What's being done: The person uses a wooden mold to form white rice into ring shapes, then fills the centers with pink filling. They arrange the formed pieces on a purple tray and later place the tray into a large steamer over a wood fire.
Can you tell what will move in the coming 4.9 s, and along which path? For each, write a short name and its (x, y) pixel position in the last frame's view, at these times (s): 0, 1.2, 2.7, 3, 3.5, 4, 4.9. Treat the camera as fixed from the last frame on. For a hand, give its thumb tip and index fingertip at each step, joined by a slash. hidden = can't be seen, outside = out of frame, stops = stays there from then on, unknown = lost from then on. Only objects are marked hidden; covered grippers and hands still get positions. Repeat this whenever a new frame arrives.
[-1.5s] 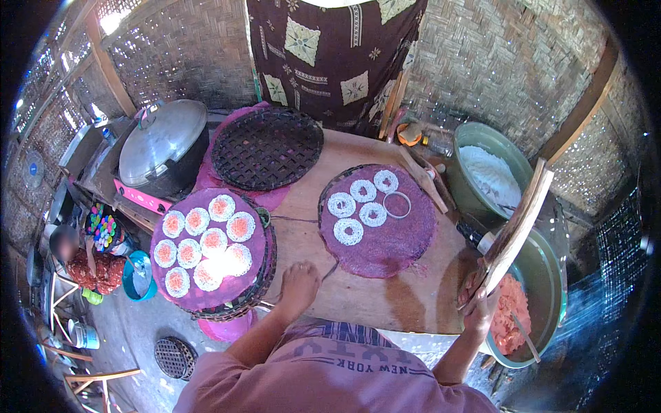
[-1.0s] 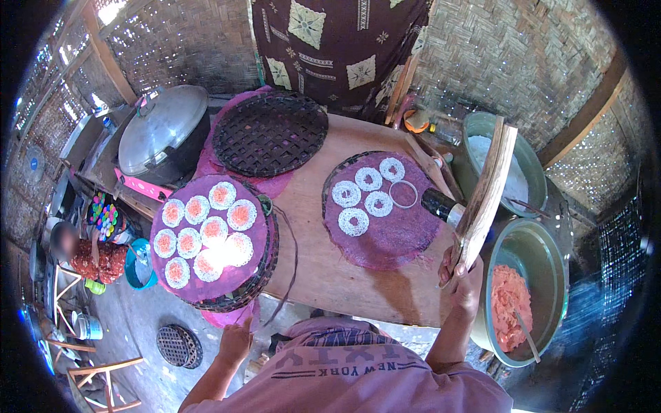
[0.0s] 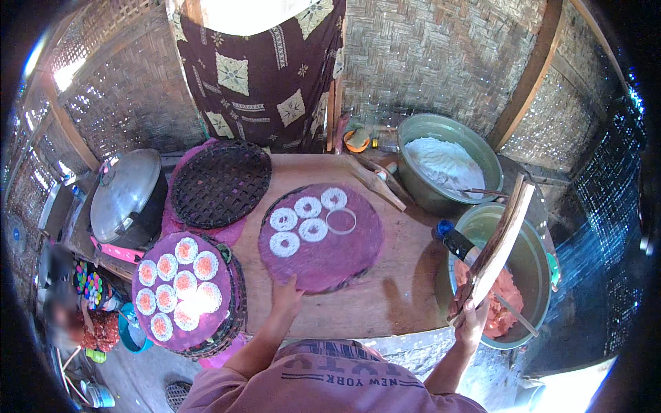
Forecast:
wooden press handle with black barrel: (475, 258) (336, 260) (226, 183) (229, 184) (225, 186) (288, 175) (294, 184)
wooden plunger with white piston: (500, 248) (367, 267) (318, 213) (321, 213) (320, 213) (316, 253) (305, 242)
left hand: (297, 276)/(285, 263) (353, 289)/(367, 267) (242, 163)/(246, 176) (245, 165)/(250, 176) (239, 166)/(243, 176) (293, 178)/(299, 181) (313, 201)/(301, 184)
right hand: (471, 302)/(465, 280) (369, 242)/(362, 234) (373, 246)/(353, 225) (363, 241)/(340, 221) (397, 230)/(399, 212) (443, 201)/(440, 195) (458, 135)/(455, 130)

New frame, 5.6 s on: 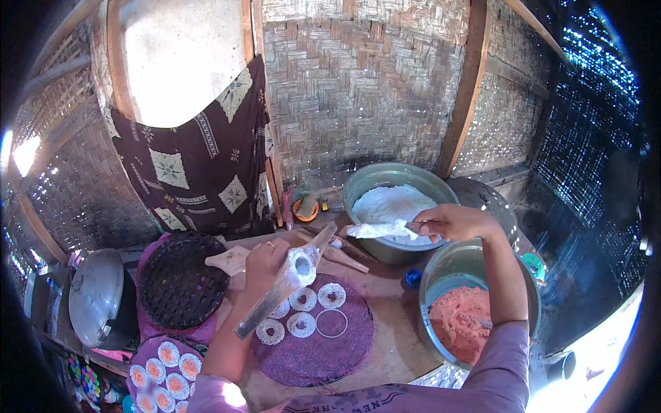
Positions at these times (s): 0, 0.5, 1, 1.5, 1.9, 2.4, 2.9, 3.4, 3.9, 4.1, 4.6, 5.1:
wooden press handle with black barrel: (299, 267) (271, 276) (299, 268) (315, 268) (276, 269) (260, 257) (264, 248) (199, 262) (297, 336) (314, 348) (324, 342) (323, 293)
wooden plunger with white piston: (236, 260) (223, 264) (242, 263) (236, 268) (211, 292) (206, 289) (206, 281) (297, 331) (371, 306) (329, 326) (359, 310) (333, 275)
flat brown wooden spatula: (390, 229) (425, 218) (426, 220) (359, 258) (324, 288) (299, 276) (302, 269) (437, 221) stops
left hand: (292, 261)/(282, 253) (267, 266)/(256, 259) (297, 265)/(286, 256) (311, 268)/(301, 252) (283, 269)/(271, 258) (277, 249)/(260, 239) (270, 246)/(255, 232) (218, 276)/(219, 269) (311, 343)/(308, 328) (335, 367)/(337, 346) (302, 342)/(333, 314) (266, 247)/(289, 241)
right hand: (426, 227)/(422, 223) (438, 221)/(438, 217) (438, 224)/(434, 220) (384, 272)/(371, 256) (367, 309)/(348, 286) (334, 314)/(321, 289) (339, 304)/(328, 283) (338, 289)/(289, 309) (364, 333)/(364, 287) (348, 363)/(340, 314) (398, 338)/(364, 357) (363, 277)/(364, 312)

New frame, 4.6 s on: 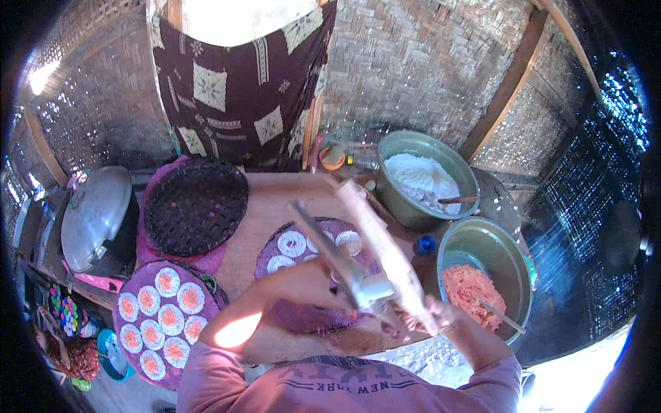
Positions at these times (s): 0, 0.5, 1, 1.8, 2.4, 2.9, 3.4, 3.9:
wooden press handle with black barrel: (356, 284) (349, 239) (342, 246) (339, 250) (256, 312) (239, 336) (279, 285) (281, 279)
wooden plunger with white piston: (390, 258) (361, 224) (352, 233) (346, 238) (271, 315) (254, 331) (289, 271) (290, 267)
thin white ring mold: (345, 270) (345, 270) (345, 270) (345, 270) (344, 271) (292, 300) (286, 300) (286, 300)
left hand: (346, 276)/(373, 255) (297, 185)/(323, 183) (290, 202)/(308, 203) (284, 198)/(300, 202) (153, 232)/(206, 300) (129, 272)/(187, 337) (194, 222)/(224, 227) (210, 236)/(231, 238)
right hand: (426, 289)/(382, 309) (394, 229)/(384, 266) (370, 239)/(373, 267) (366, 247)/(372, 272) (338, 287)/(354, 259) (293, 318)/(302, 286) (322, 270)/(315, 306) (308, 265)/(323, 296)

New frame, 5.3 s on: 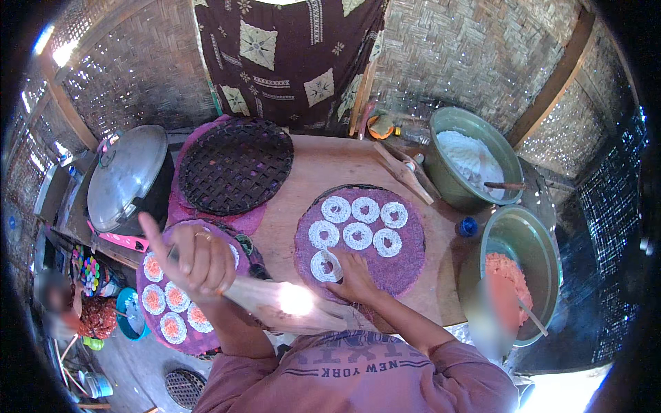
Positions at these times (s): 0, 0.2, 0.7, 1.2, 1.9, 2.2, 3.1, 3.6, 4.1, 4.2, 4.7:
wooden press handle with black barrel: (279, 315) (267, 313) (294, 310) (359, 266) (367, 242) (344, 201) (383, 156) (388, 178) (400, 170) (399, 175) (345, 157)
wooden plunger with white piston: (289, 301) (284, 304) (308, 299) (369, 257) (429, 250) (526, 215) (374, 133) (351, 148) (326, 165) (322, 167) (262, 202)
thin white ring mold: (326, 266) (352, 259) (361, 264) stops
flat brown wooden spatula: (504, 186) (504, 186) (504, 186) (504, 186) (504, 186) (504, 186) (490, 175) (490, 185) (475, 173) (467, 181) (428, 196)
left hand: (141, 213)/(181, 269) (127, 232)/(176, 289) (168, 206)/(214, 270) (370, 293)/(358, 256) (368, 278)/(371, 270) (358, 229)/(360, 210) (401, 173)/(393, 151) (396, 183)/(392, 164) (399, 173)/(395, 155) (402, 177)/(398, 157) (363, 164)/(349, 153)
right hand: (326, 286)/(333, 250) (347, 280)/(362, 245) (356, 283)/(374, 251) (396, 281)/(397, 277) (365, 305)/(344, 276) (525, 157)/(536, 135) (495, 179)/(499, 179) (493, 189)/(495, 189) (512, 194)/(504, 186) (502, 195)/(496, 180) (479, 229)/(474, 199)

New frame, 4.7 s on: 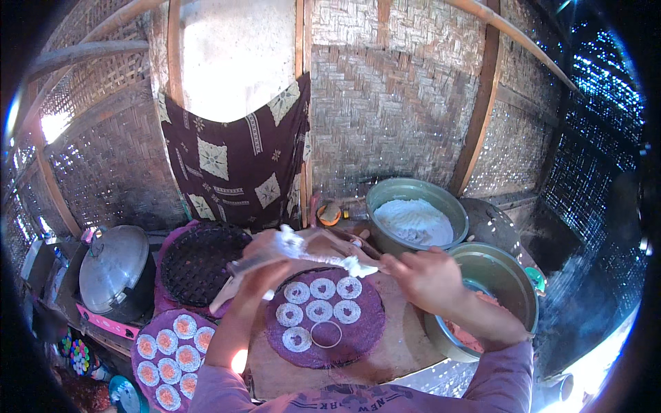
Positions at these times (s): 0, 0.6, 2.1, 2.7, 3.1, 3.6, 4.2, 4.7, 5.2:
wooden press handle with black barrel: (287, 248) (297, 241) (329, 324) (345, 318) (323, 309) (325, 312) (323, 323) (318, 306) (325, 311)
wooden plunger with white piston: (229, 289) (242, 275) (357, 293) (369, 272) (336, 292) (333, 296) (331, 311) (320, 289) (329, 293)
thin white ring mold: (326, 333) (326, 333) (326, 333) (326, 333) (326, 333) (326, 333) (326, 333) (326, 335) (356, 333)
flat brown wooden spatula: (346, 263) (336, 243) (440, 234) stops
left hand: (302, 251)/(290, 244) (303, 238)/(292, 228) (342, 340)/(343, 325) (268, 260)/(315, 239) (272, 260)/(290, 256) (277, 267)/(289, 268) (273, 280)/(288, 282) (245, 251)/(251, 257) (250, 243)/(257, 253)
right hand: (399, 277)/(386, 256) (361, 280)/(356, 261) (367, 339)/(370, 283) (412, 296)/(374, 336) (363, 295)/(359, 326) (353, 304)/(358, 326) (351, 318)/(358, 339) (328, 345)/(330, 319) (351, 353)/(357, 323)

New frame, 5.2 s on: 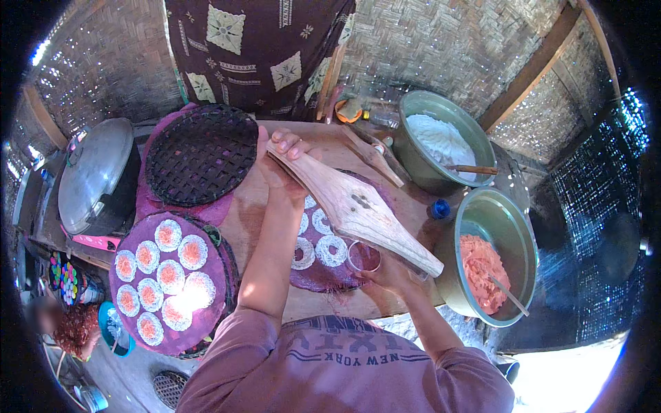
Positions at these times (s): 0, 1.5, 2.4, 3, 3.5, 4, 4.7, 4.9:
wooden press handle with black barrel: (349, 229) (366, 256) (283, 281) (287, 282) (278, 282) (280, 278) (296, 270) (326, 265)
wooden plunger with white piston: (358, 208) (377, 245) (300, 280) (305, 282) (297, 283) (298, 280) (313, 261) (342, 244)
thin white ring mold: (364, 255) (363, 261) (363, 256) (388, 229) (387, 225) (385, 236) stops
left hand: (263, 128)/(272, 142) (320, 199)/(331, 206) (220, 184)/(242, 260) (229, 190)/(249, 264) (215, 192)/(238, 264) (220, 194)/(244, 265) (211, 172)/(257, 188) (243, 178)/(257, 178)
right hand: (355, 277)/(365, 243) (398, 253)/(405, 281) (356, 277)/(371, 241) (384, 248)/(398, 214) (383, 244)/(397, 211) (378, 253)/(398, 223) (337, 295)/(329, 302) (376, 279)/(353, 285)

